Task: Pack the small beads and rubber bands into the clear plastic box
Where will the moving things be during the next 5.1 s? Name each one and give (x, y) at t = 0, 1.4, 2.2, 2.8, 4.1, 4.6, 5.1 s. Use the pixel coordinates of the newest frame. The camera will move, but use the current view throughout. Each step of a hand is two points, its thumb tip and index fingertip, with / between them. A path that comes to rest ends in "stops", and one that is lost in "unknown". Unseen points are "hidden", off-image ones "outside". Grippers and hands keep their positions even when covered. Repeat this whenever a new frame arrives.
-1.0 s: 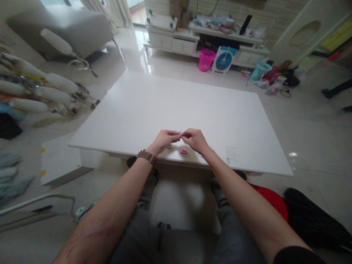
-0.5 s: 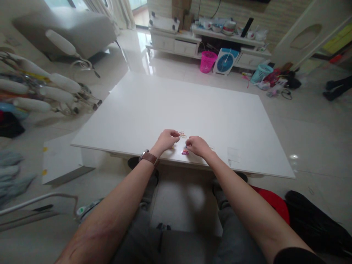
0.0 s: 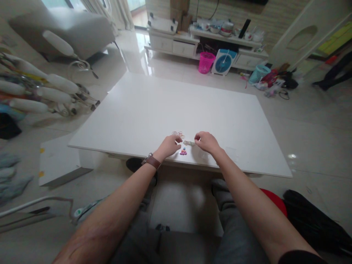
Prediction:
left hand: (179, 146)/(182, 143) (187, 143)/(188, 142) (185, 144)/(185, 144) (203, 143)/(204, 143) unknown
right hand: (197, 140)/(195, 141) (210, 154)/(208, 155) (184, 193)/(182, 193) (183, 193)/(181, 193) (185, 166)/(185, 153) (181, 166)/(181, 151) (207, 154)/(206, 154)

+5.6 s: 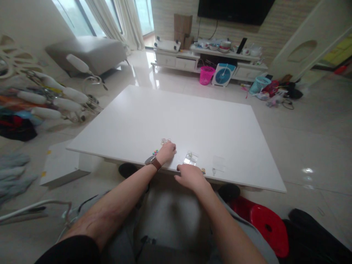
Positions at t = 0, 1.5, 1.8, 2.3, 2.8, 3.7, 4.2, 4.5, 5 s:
left hand: (175, 151)/(175, 152) (177, 149)/(177, 151) (187, 151)/(188, 152) (188, 152)/(190, 151) (189, 153)/(190, 156) (173, 140)/(177, 139) (167, 148)/(171, 145) (168, 147)/(171, 146) (169, 145)/(171, 145)

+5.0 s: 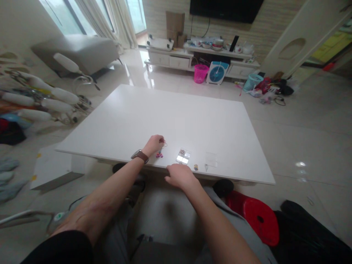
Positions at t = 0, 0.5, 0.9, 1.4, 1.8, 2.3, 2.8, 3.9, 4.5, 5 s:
small rubber band: hidden (166, 139) (178, 140) (178, 131) stops
left hand: (162, 143)/(164, 144) (168, 138)/(167, 138) (177, 138)/(174, 135) (179, 131)/(176, 129) (178, 130)/(173, 129) (179, 138)/(179, 133) (179, 134)/(176, 132) (180, 134)/(181, 133) (181, 136)/(181, 132) (180, 135)/(181, 130)
right hand: (167, 178)/(169, 173) (172, 169)/(174, 167) (178, 144)/(179, 143) (178, 132)/(177, 134) (178, 129)/(180, 132) (177, 133)/(179, 134) (182, 131)/(185, 130) (179, 134)/(179, 134) (183, 132)/(181, 133) (180, 132)/(179, 134)

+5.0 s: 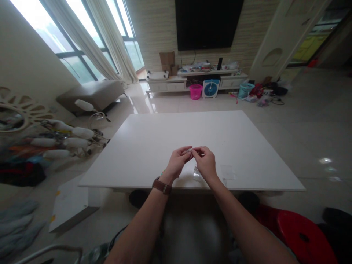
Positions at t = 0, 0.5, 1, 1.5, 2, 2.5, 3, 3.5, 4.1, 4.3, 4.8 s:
small rubber band: (191, 150) (190, 152) (188, 151) (189, 151) (191, 153) (194, 157) (192, 156) (198, 166) (201, 174) stops
left hand: (193, 152)/(192, 147) (192, 152)/(192, 150) (191, 150)/(187, 153) (192, 151)/(191, 150) (192, 153)/(193, 154) (195, 158)/(196, 159) (194, 158)/(195, 158) (179, 152)/(179, 151) (173, 155)/(175, 155) stops
right hand: (193, 150)/(192, 151) (193, 151)/(190, 152) (190, 151)/(189, 152) (190, 150)/(189, 151) (192, 153)/(191, 152) (194, 158)/(194, 158) (192, 158)/(191, 157) (201, 168)/(199, 168) (204, 175)/(201, 175) stops

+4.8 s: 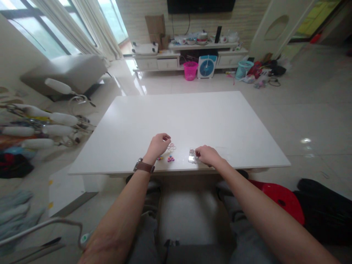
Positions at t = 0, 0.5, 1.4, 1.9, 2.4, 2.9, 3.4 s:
left hand: (169, 140)/(171, 140) (170, 140)/(171, 140) (170, 142)/(171, 141) (169, 147)/(169, 146) (167, 149)/(168, 151) (173, 149)/(173, 151) (170, 150)/(170, 152)
right hand: (201, 157)/(197, 157) (200, 157)/(197, 158) (201, 153)/(198, 155) (178, 194)/(176, 193) (175, 204)/(173, 202) stops

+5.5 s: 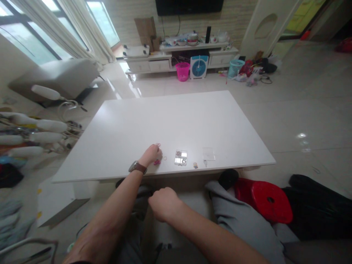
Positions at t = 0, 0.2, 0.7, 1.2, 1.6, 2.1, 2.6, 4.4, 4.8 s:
reddish rubber band: (158, 145) (158, 145) (158, 145) (158, 145) (158, 142) (157, 145) (178, 152) stops

